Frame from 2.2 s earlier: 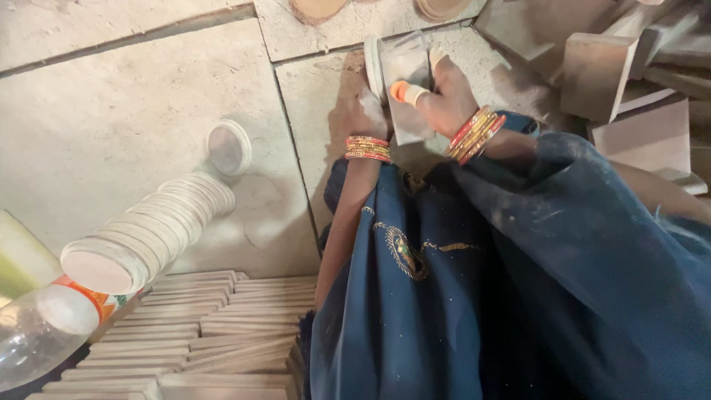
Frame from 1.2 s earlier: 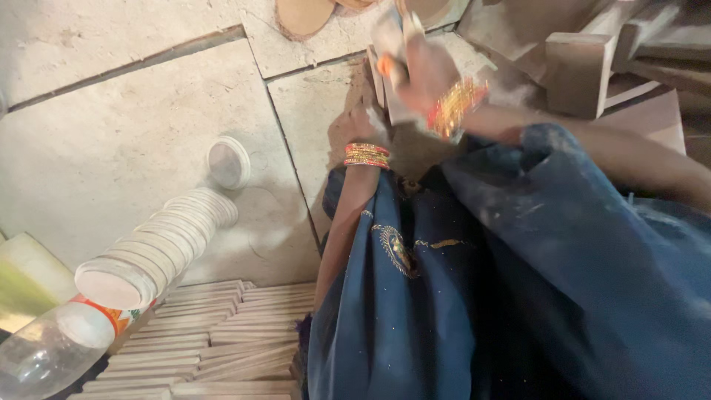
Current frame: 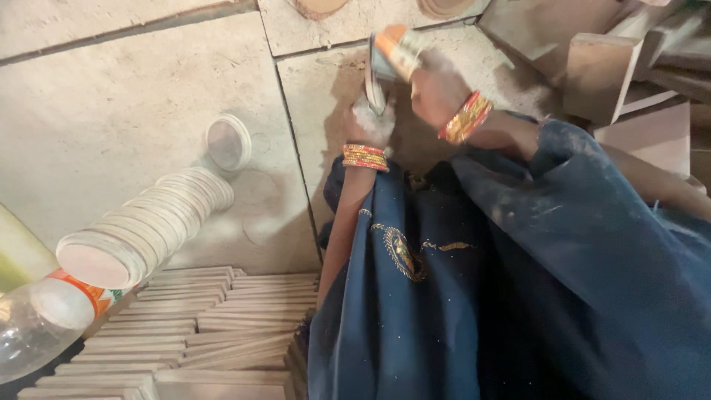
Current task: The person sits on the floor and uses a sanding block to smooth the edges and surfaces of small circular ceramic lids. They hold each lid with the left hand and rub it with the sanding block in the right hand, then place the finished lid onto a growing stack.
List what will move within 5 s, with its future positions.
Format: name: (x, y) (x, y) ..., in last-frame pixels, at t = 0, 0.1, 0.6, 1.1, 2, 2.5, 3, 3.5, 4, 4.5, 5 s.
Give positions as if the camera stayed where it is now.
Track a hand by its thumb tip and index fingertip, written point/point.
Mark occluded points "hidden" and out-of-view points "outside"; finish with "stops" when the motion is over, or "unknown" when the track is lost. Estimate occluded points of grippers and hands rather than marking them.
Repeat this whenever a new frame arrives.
small stack of whitish round lids: (374, 80) (373, 66) (377, 51) (382, 54) (391, 59) (385, 90) (377, 88) (373, 93) (365, 120) (368, 100) (378, 77)
grey-blue sanding pad: (386, 60) (402, 93) (402, 87) (412, 80) (407, 94) (403, 68) (388, 66) (391, 71) (375, 102) (386, 77) (399, 55)
left hand: (393, 96)/(376, 89) (399, 104)/(380, 88) (395, 93)/(379, 95) (382, 96)/(377, 90) (384, 108)/(375, 96) (394, 107)/(374, 92) (387, 89)/(373, 76) (388, 92)/(372, 83) (377, 121)/(370, 121) (379, 102)/(369, 97) (389, 108)/(374, 115)
right hand: (421, 86)/(392, 49) (410, 105)/(375, 79) (391, 90)/(363, 59) (394, 102)/(371, 71) (402, 105)/(375, 78) (422, 84)/(416, 69) (408, 87)/(396, 66) (413, 87)/(395, 68) (404, 116)/(373, 88) (410, 102)/(388, 80) (429, 81)/(414, 55)

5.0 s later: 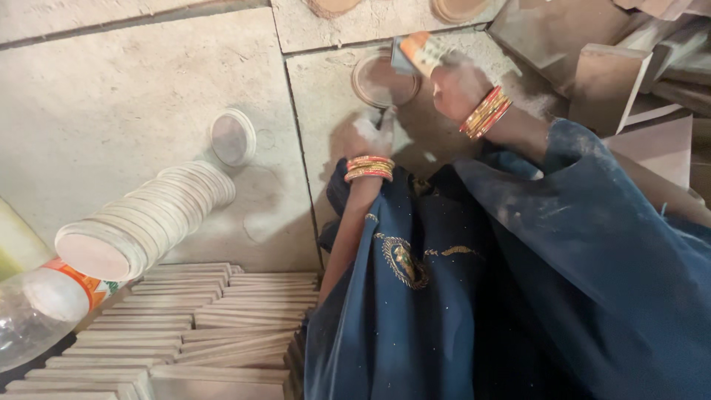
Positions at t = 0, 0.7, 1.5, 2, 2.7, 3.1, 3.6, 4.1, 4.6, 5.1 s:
small stack of whitish round lids: (384, 79) (370, 82) (393, 86) (392, 89) (394, 89) (393, 88) (392, 88) (392, 88) (394, 90) (395, 80)
grey-blue sanding pad: (407, 58) (412, 67) (442, 85) (437, 78) (405, 58) (444, 84) (428, 76) (421, 65) (422, 66) (418, 53)
left hand: (394, 111)/(379, 117) (374, 112)/(327, 59) (405, 113)/(371, 60) (405, 117)/(373, 65) (410, 110)/(373, 65) (405, 112)/(370, 63) (400, 113)/(371, 67) (405, 114)/(368, 69) (400, 114)/(368, 67) (406, 111)/(367, 75)
right hand: (436, 85)/(422, 59) (393, 100)/(382, 65) (441, 101)/(445, 82) (433, 86)/(450, 76) (435, 77)/(443, 66) (438, 102)/(464, 82) (449, 94)/(454, 84) (444, 77)/(446, 68) (446, 85)/(450, 79) (442, 70)/(443, 59)

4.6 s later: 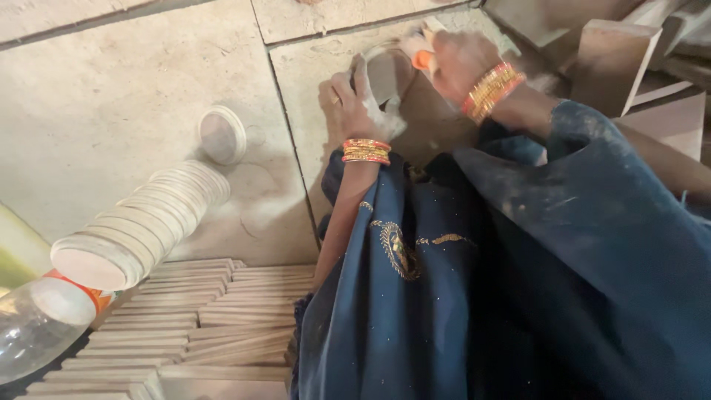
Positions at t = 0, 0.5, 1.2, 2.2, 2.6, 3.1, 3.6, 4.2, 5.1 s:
small stack of whitish round lids: (387, 74) (386, 63) (390, 61) (382, 60) (382, 60) (387, 58) (384, 65) (375, 66) (385, 60)
grey-blue sanding pad: (416, 47) (410, 32) (415, 25) (404, 30) (424, 65) (426, 70) (408, 45) (412, 45) (413, 20)
left hand: (394, 100)/(357, 52) (400, 96)/(357, 61) (405, 97)/(363, 48) (398, 98)/(352, 54) (397, 95)/(351, 35) (392, 101)/(381, 26) (385, 95)/(357, 34) (387, 89)/(341, 44) (391, 98)/(353, 47)
right hand: (441, 66)/(445, 59) (436, 50)/(437, 38) (449, 30)/(434, 19) (442, 41)/(437, 32) (445, 81)/(452, 74) (444, 80)/(453, 78) (436, 60)/(435, 46) (439, 58)/(440, 46) (443, 32)/(444, 17)

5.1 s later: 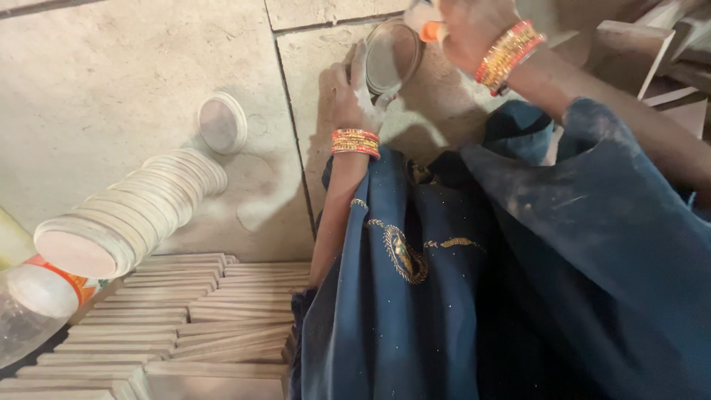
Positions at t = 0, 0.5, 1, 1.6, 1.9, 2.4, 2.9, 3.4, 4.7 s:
small stack of whitish round lids: (392, 57) (392, 57) (401, 55) (396, 50) (397, 48) (393, 44) (389, 39) (407, 35) (349, 85)
grey-blue sanding pad: (422, 18) (431, 47) (432, 33) (432, 80) (412, 102) (468, 88) (468, 58) (455, 29) (373, 82)
left hand: (395, 95)/(360, 41) (392, 97)/(361, 41) (399, 95)/(371, 47) (397, 94)/(367, 40) (395, 91)/(365, 39) (411, 82)/(367, 49) (413, 88)/(388, 83) (415, 45)/(373, 34) (315, 89)/(329, 56)
right hand: (451, 31)/(453, 16) (456, 60)/(461, 53) (456, 52)/(461, 38) (444, 93)/(454, 94) (419, 114)/(433, 106) (443, 100)/(466, 61) (450, 73)/(473, 42) (446, 57)/(467, 40) (395, 115)/(360, 85)

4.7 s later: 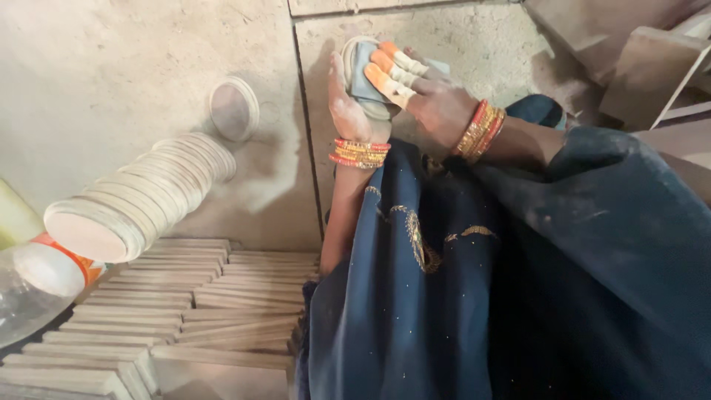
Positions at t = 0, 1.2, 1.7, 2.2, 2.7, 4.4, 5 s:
small stack of whitish round lids: (364, 76) (375, 93) (354, 78) (378, 96) (346, 83) (234, 100) (224, 112)
grey-blue sanding pad: (391, 76) (372, 47) (389, 116) (399, 53) (401, 88) (475, 48) (475, 74)
left hand: (329, 79)/(346, 45) (339, 74)/(349, 52) (329, 84)/(340, 58) (319, 87)/(343, 50) (306, 78)/(338, 47) (270, 100)/(203, 78) unknown
right hand: (410, 111)/(378, 78) (407, 114)/(379, 79) (394, 129)/(366, 90) (409, 112)/(383, 74) (405, 113)/(376, 74) (489, 80)/(489, 67) (473, 91)/(469, 72)

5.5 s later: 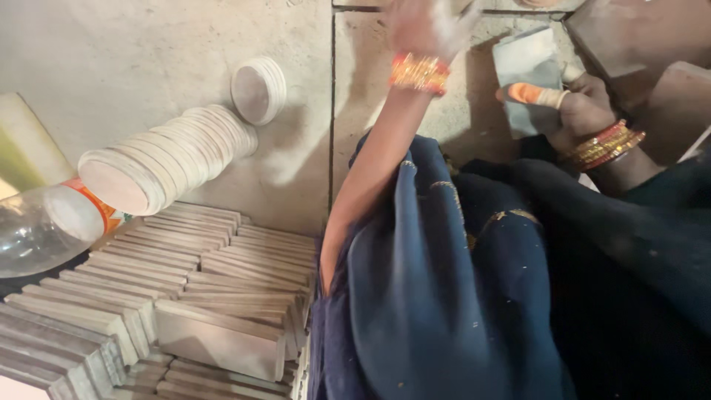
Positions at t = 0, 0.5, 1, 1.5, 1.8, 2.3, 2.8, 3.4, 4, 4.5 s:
grey-blue sanding pad: (530, 78) (517, 47) (474, 61) (484, 68) (467, 14) (469, 18) (470, 22) (466, 12) (469, 40) outside
small stack of brown round lids: hidden (427, 51) (437, 52) (440, 41) (437, 46) (440, 43) (437, 48) (432, 43) stops
right hand: (528, 93)/(521, 74) (505, 68)/(506, 50) (469, 98)/(462, 70) (465, 89)/(452, 58) (456, 56)/(442, 20) (480, 62)/(466, 25) (458, 59)/(437, 22) (451, 57)/(436, 19) (455, 70)/(441, 37) (452, 49)/(444, 27)

